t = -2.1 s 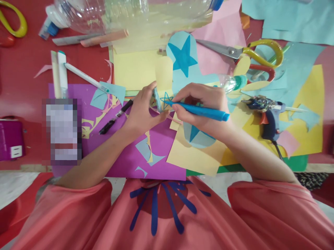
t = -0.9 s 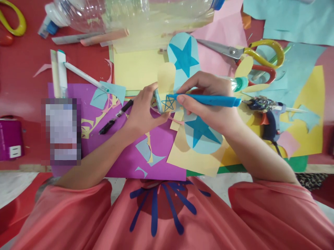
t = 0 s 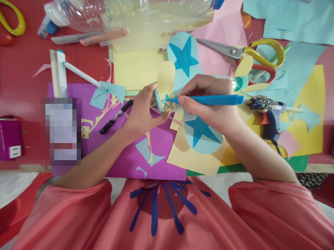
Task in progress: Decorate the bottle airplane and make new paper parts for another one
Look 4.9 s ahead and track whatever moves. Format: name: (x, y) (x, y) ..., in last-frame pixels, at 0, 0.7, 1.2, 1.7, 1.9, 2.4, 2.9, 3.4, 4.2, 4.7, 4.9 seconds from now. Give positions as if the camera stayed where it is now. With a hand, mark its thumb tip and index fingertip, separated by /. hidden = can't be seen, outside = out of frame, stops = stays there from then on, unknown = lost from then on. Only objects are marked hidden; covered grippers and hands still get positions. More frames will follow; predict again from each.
right hand: (177, 98)/(182, 105) (174, 99)/(181, 103) (179, 99)/(185, 106) (172, 103)/(182, 105) (168, 106)/(178, 107) (170, 105)/(178, 107) (171, 103)/(178, 109) (171, 104)/(179, 110) (175, 100)/(184, 109) stops

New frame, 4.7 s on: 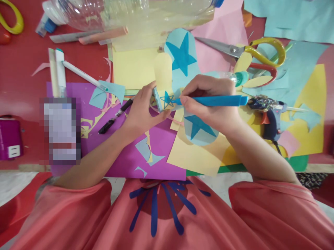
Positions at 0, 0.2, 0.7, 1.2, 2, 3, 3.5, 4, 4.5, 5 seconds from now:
blue marker: (212, 101) (212, 101) (211, 102) (216, 102) (200, 110) (202, 107) (202, 109) (210, 104) (203, 106) (207, 106)
right hand: (175, 99)/(182, 107) (177, 98)/(184, 106) (173, 101)/(183, 109) (175, 99)/(183, 105) (172, 106)/(173, 110) (173, 104)/(175, 108) (174, 104)/(176, 109) (178, 99)/(181, 107) (173, 103)/(176, 106) (177, 101)/(179, 108)

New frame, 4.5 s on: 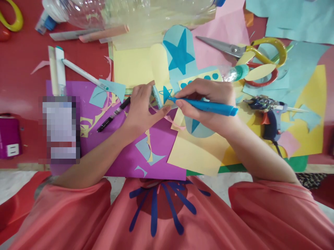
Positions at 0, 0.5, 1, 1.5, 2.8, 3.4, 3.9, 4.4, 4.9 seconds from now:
blue marker: (205, 106) (209, 105) (208, 103) (208, 103) (206, 105) (216, 101) (213, 100) stops
right hand: (174, 102)/(176, 106) (178, 101)/(180, 108) (179, 99)/(182, 108) (179, 99)/(183, 108) (177, 102)/(181, 109) (179, 97)/(188, 105) (180, 97)/(185, 105) (180, 97)/(187, 106) (181, 96)/(184, 105)

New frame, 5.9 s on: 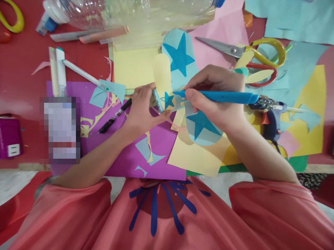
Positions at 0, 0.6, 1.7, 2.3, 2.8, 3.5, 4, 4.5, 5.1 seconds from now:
blue marker: (217, 97) (198, 105) (201, 105) (203, 105) (203, 103) (219, 108) (226, 99) (226, 97) (214, 94)
bottle airplane with star-decorated paper wings: (190, 86) (191, 86) (191, 87) (191, 87) (191, 87) (185, 74) (171, 83) (170, 99) (158, 102)
left hand: (171, 114)/(160, 89) (173, 114)/(160, 90) (173, 114)/(161, 90) (173, 114)/(160, 90) (172, 114)/(159, 91) (176, 122)/(154, 89) (185, 143)/(197, 131) (159, 135)/(158, 124) (169, 122)/(185, 117)
right hand: (181, 93)/(185, 100) (171, 106)/(169, 105) (173, 104)/(172, 107) (174, 103)/(175, 108) (174, 103)/(173, 107) (194, 119)/(207, 81) (204, 113)/(217, 74) (201, 108)/(215, 80) (196, 95)/(199, 78)

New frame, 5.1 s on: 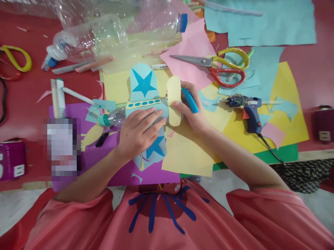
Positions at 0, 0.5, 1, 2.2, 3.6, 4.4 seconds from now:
blue marker: (189, 100) (187, 95) (217, 99) (206, 109) (210, 114) (200, 123)
left hand: (157, 129)/(170, 123) (162, 131)/(171, 118) (162, 132)/(173, 118) (162, 129)/(172, 114) stops
right hand: (174, 103)/(176, 88) (167, 97)/(171, 82) (197, 97)/(189, 96) (183, 107)/(182, 109) (186, 109)/(186, 109) (177, 117)/(178, 119)

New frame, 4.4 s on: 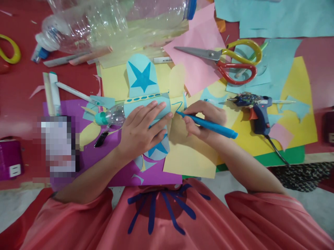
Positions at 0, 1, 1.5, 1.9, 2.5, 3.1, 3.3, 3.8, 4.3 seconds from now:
blue marker: (207, 124) (221, 115) (217, 116) (202, 119) (209, 123) (212, 121) (208, 113) (210, 113) (208, 119)
right hand: (182, 118)/(183, 120) (196, 105)/(195, 108) (194, 107)/(193, 111) (179, 115)/(178, 113) (183, 118)/(184, 122) (186, 114)/(184, 117) (185, 108)/(183, 107) (185, 108)/(183, 109) (181, 114)/(180, 118)

